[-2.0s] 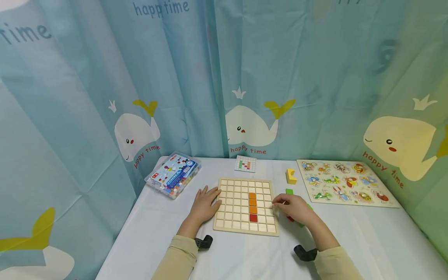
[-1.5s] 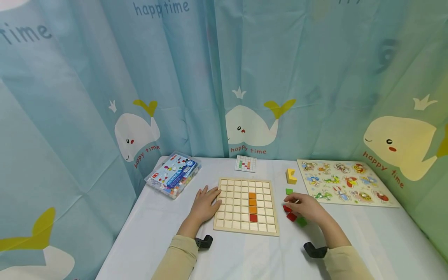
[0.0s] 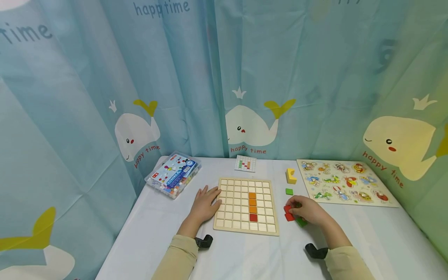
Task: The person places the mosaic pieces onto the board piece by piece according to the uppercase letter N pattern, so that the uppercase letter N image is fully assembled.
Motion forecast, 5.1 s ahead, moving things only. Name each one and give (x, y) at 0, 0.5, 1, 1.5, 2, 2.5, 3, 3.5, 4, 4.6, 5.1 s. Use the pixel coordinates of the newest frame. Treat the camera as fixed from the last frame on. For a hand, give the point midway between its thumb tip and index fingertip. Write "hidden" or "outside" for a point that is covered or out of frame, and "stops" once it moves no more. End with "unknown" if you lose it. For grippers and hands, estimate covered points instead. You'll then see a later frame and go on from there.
red square tile: (288, 208) (288, 209) (288, 208) (279, 206) (265, 204) (253, 204) (247, 206) (245, 207) stops
right hand: (296, 209) (297, 209) (297, 206) (288, 203) (274, 201) (262, 201) (256, 204) (254, 206) stops

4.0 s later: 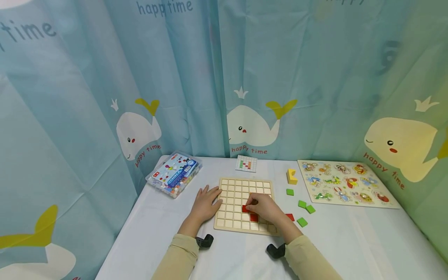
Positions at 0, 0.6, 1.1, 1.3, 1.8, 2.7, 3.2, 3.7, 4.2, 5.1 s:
right hand: (255, 207) (255, 208) (254, 206) (257, 204) (273, 203) (294, 210) (295, 213) stops

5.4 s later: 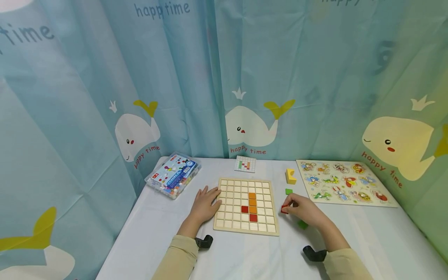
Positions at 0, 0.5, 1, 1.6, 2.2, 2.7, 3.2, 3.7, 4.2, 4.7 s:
red square tile: (285, 211) (270, 206) (255, 199) (244, 198) (237, 201) stops
right hand: (292, 209) (278, 203) (264, 197) (253, 196) (246, 198) (246, 199) (246, 200) (257, 193) (289, 187) (299, 191)

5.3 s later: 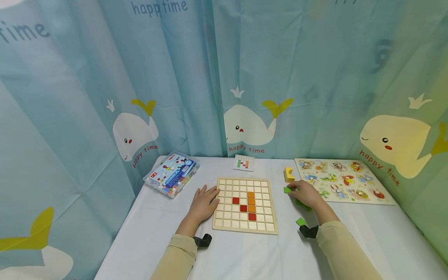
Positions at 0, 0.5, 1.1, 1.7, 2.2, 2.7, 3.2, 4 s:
green square tile: (287, 190) (288, 190) (287, 190) (273, 188) (253, 187) (237, 188) (230, 190) (228, 193)
right hand: (296, 191) (297, 191) (297, 191) (284, 187) (263, 186) (247, 187) (240, 188) (237, 191)

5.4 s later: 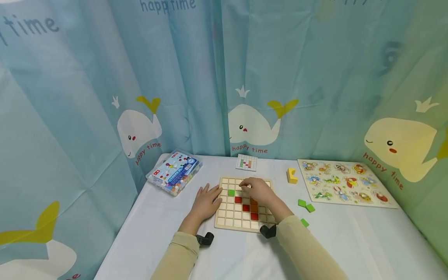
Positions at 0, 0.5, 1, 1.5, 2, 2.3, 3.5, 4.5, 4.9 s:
green square tile: (310, 208) (310, 208) (310, 208) (310, 208) (310, 207) (310, 207) (311, 207) (285, 196) (271, 192)
right hand: (249, 188) (271, 187) (297, 191) (313, 199) (317, 206) (317, 207) (318, 208) (294, 195) (279, 192)

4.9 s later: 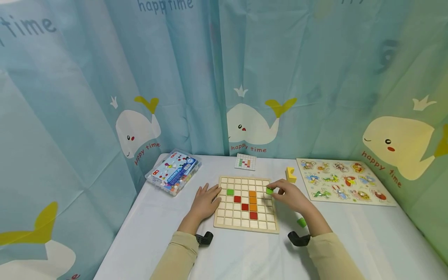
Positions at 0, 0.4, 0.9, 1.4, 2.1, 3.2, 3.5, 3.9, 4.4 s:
green square tile: (270, 191) (256, 190) (242, 193) (231, 197) stops
right hand: (278, 191) (264, 190) (250, 192) (238, 197) (237, 199) (243, 192) (257, 191) (282, 189) (303, 192)

